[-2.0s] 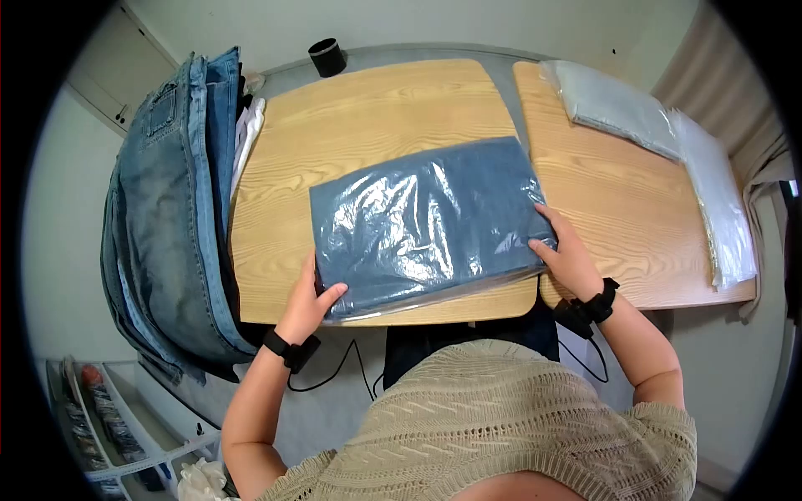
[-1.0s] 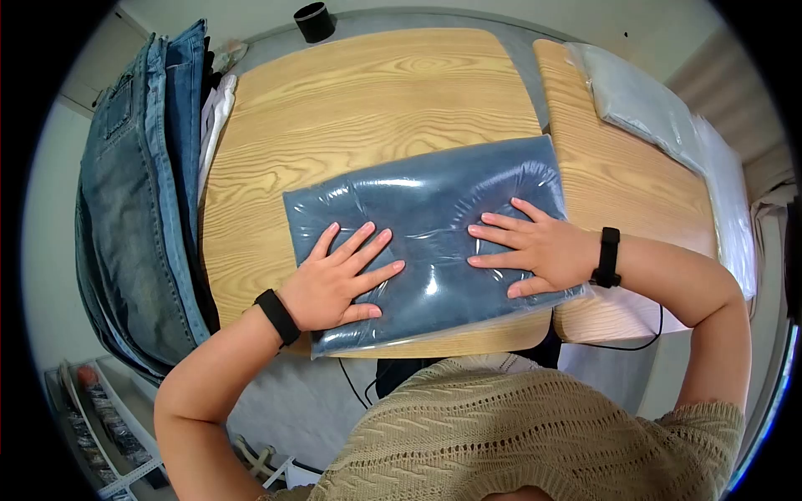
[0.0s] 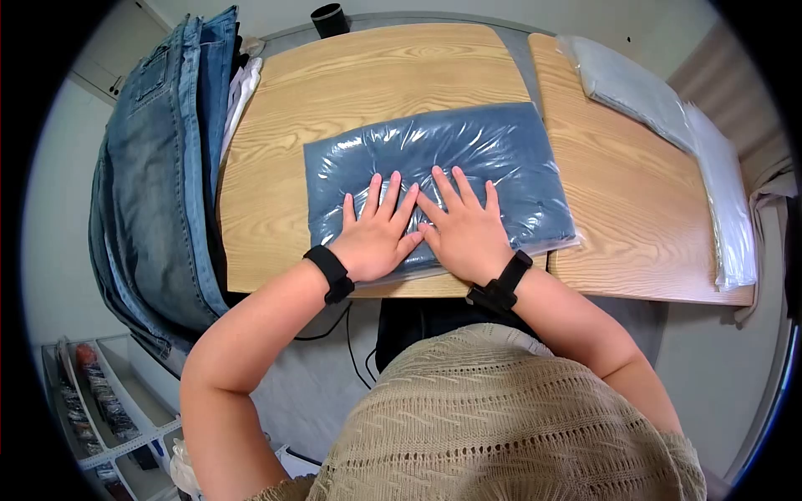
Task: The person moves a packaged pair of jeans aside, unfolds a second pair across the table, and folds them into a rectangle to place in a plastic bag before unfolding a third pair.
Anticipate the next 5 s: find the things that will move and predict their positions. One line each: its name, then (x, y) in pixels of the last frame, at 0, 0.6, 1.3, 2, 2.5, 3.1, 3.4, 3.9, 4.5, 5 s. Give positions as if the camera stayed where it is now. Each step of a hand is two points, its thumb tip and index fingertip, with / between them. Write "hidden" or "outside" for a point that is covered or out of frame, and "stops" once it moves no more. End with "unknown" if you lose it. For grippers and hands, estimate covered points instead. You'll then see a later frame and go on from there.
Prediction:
blue jeans packed in clear plastic bag: (436, 185) (434, 190) (438, 188) (621, 120) (646, 79) (634, 81) stops
left hand: (418, 233)/(410, 186) (304, 209)/(288, 170) (324, 239)/(329, 222) (447, 4)/(462, 2) (598, 54)/(591, 41) outside outside outside (584, 132)/(573, 130) (545, 104)/(524, 99)
right hand: (427, 222)/(422, 189) (523, 215)/(542, 175) (559, 208)/(549, 190) (715, 146)/(707, 145) (700, 122)/(699, 114) (645, 118)/(625, 105) (595, 137)/(563, 140) (537, 193)/(505, 194) (589, 16)/outside outside

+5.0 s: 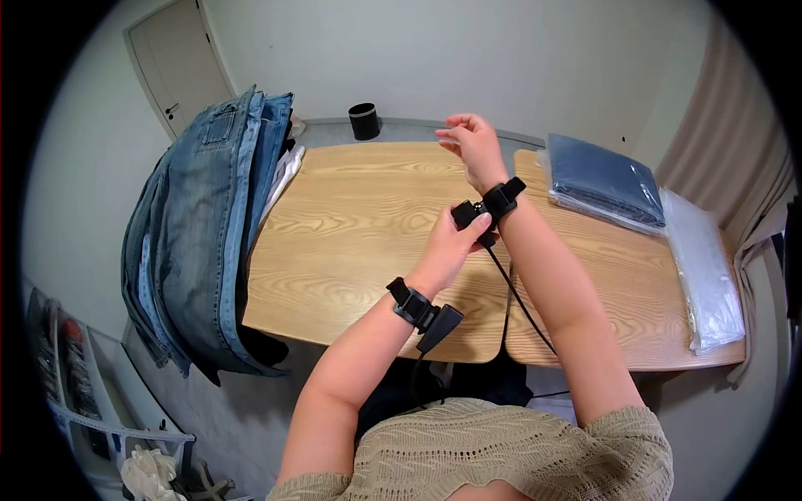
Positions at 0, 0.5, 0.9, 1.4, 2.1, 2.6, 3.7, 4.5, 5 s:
faded gray-blue wide-leg jeans: (194, 225) (194, 225) (185, 234) (171, 240) (215, 276) (262, 280) (216, 306) (179, 409) (186, 405)
left hand: (484, 210)/(477, 207) (430, 217)/(421, 206) (218, 277)/(207, 272) (200, 290)/(199, 293) (273, 347)/(278, 323) (188, 212)/(178, 215) (115, 233)/(117, 225) (82, 380)/(81, 363) (117, 424)/(115, 415)
right hand: (452, 127)/(448, 118) (437, 132)/(431, 127) (408, 210)/(406, 206) (310, 274)/(306, 272) (338, 298)/(336, 296) (398, 291)/(392, 291) (314, 301)/(308, 304) (231, 331)/(223, 323) (218, 298)/(210, 294)

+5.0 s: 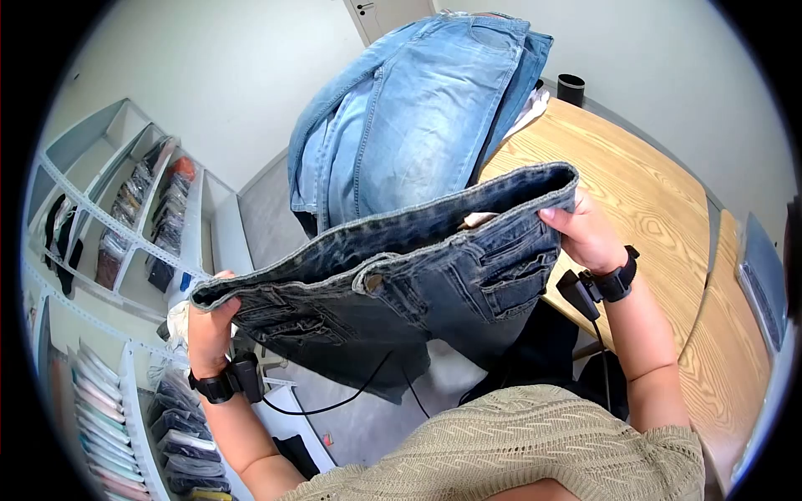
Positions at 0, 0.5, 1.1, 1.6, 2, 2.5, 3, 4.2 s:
faded gray-blue wide-leg jeans: (407, 313) (420, 291) (423, 230) (426, 235) (413, 294) (417, 278) (362, 256) (290, 315)
left hand: (231, 290)/(232, 277) (272, 226)/(283, 231) (425, 221)/(414, 202) (441, 243)/(425, 209) (382, 268)/(354, 200) (336, 188)/(327, 165) (220, 136)/(206, 116) unknown
right hand: (541, 207)/(522, 195) (495, 172)/(479, 168) (434, 237)/(420, 215) (434, 247)/(427, 228) (411, 254)/(399, 246) (458, 245)/(468, 202) (452, 274)/(450, 262) (481, 323)/(484, 312)

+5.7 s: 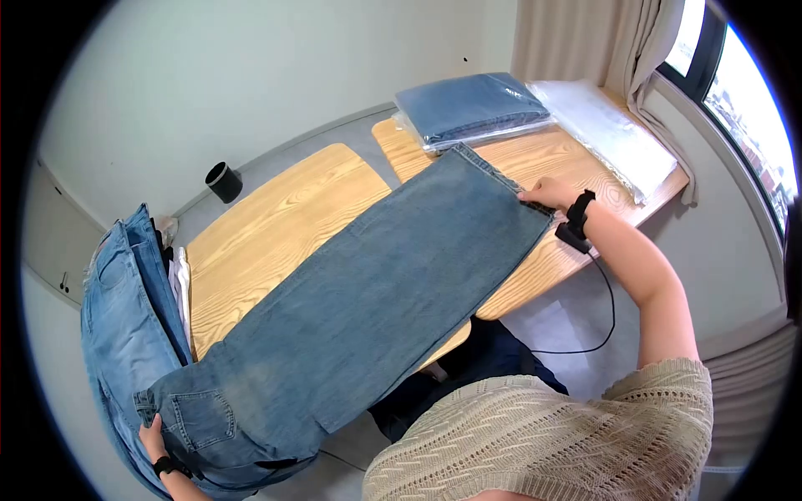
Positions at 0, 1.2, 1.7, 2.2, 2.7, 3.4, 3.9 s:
faded gray-blue wide-leg jeans: (351, 307) (408, 272) (440, 259) (437, 266) (438, 254) (393, 277) (393, 277)
left hand: (154, 412)/(152, 411) (346, 386)/(335, 357) (347, 381)/(344, 354) (352, 395)/(358, 364) (384, 378)/(379, 350) (380, 374)/(380, 349) (333, 400)/(332, 367)
right hand: (521, 196)/(537, 196) (610, 196)/(612, 201) (620, 189)/(619, 195) (616, 196)/(619, 196) (605, 179)/(612, 169) (499, 160)/(513, 141) (414, 370)/(389, 341)

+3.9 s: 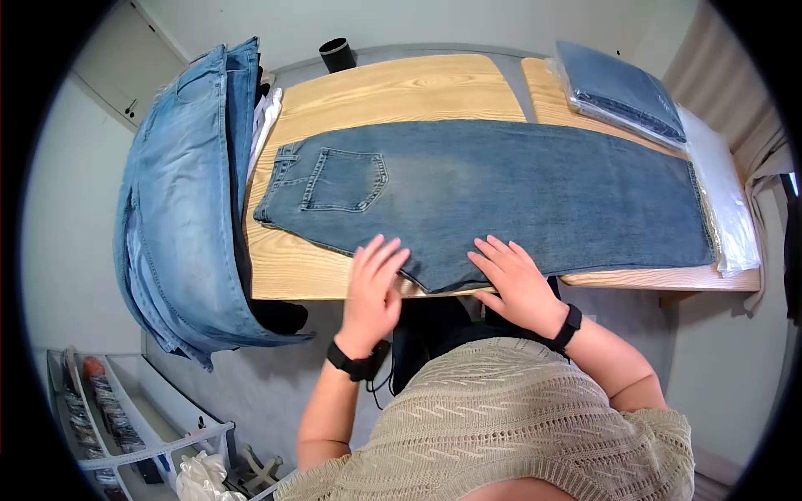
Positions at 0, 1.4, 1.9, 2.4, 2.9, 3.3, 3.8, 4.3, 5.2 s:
faded gray-blue wide-leg jeans: (482, 194) (472, 214) (470, 212) (464, 214) (462, 216) (458, 219) (462, 219) (471, 215) (520, 212)
left hand: (385, 283)/(405, 248) (342, 273)/(352, 255) (334, 261)/(327, 268) (350, 275)/(335, 264) (337, 258)/(324, 266) (308, 289)/(289, 268) (250, 259)/(260, 253) (262, 268)/(264, 249) (457, 250)/(455, 216)
right hand: (480, 293)/(474, 251) (596, 273)/(587, 246) (606, 230)/(608, 230) (586, 216)/(599, 220) (586, 217)/(603, 219) (592, 219)/(609, 221) (595, 217)/(612, 218) (594, 217)/(609, 220) (685, 216)/(692, 209)

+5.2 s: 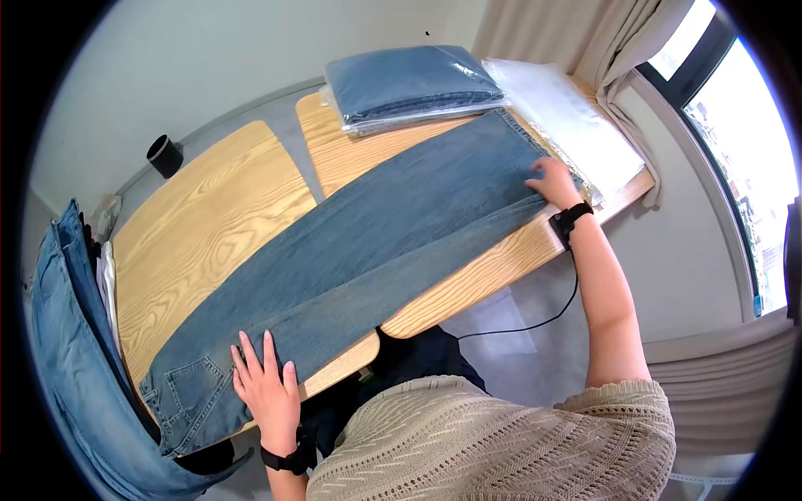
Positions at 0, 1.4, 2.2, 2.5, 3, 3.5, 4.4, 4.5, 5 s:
faded gray-blue wide-leg jeans: (351, 263) (278, 329) (291, 323) (305, 314) (296, 319) (296, 319) (368, 257) (372, 254) (384, 248)
left hand: (282, 362)/(263, 333) (283, 362)/(261, 335) (277, 370)/(272, 341) (279, 371)/(292, 346) (298, 373)/(294, 342) (291, 373)/(291, 341) (292, 371)/(279, 338) (285, 375)/(271, 341) (271, 377)/(257, 348)
right hand: (528, 177)/(535, 165) (347, 250)/(340, 192) (379, 346)/(333, 328) (464, 258)/(430, 224) (457, 273)/(414, 248) (357, 378)/(312, 347) (573, 169)/(566, 167) (579, 173)/(572, 166) (566, 192)/(556, 178)

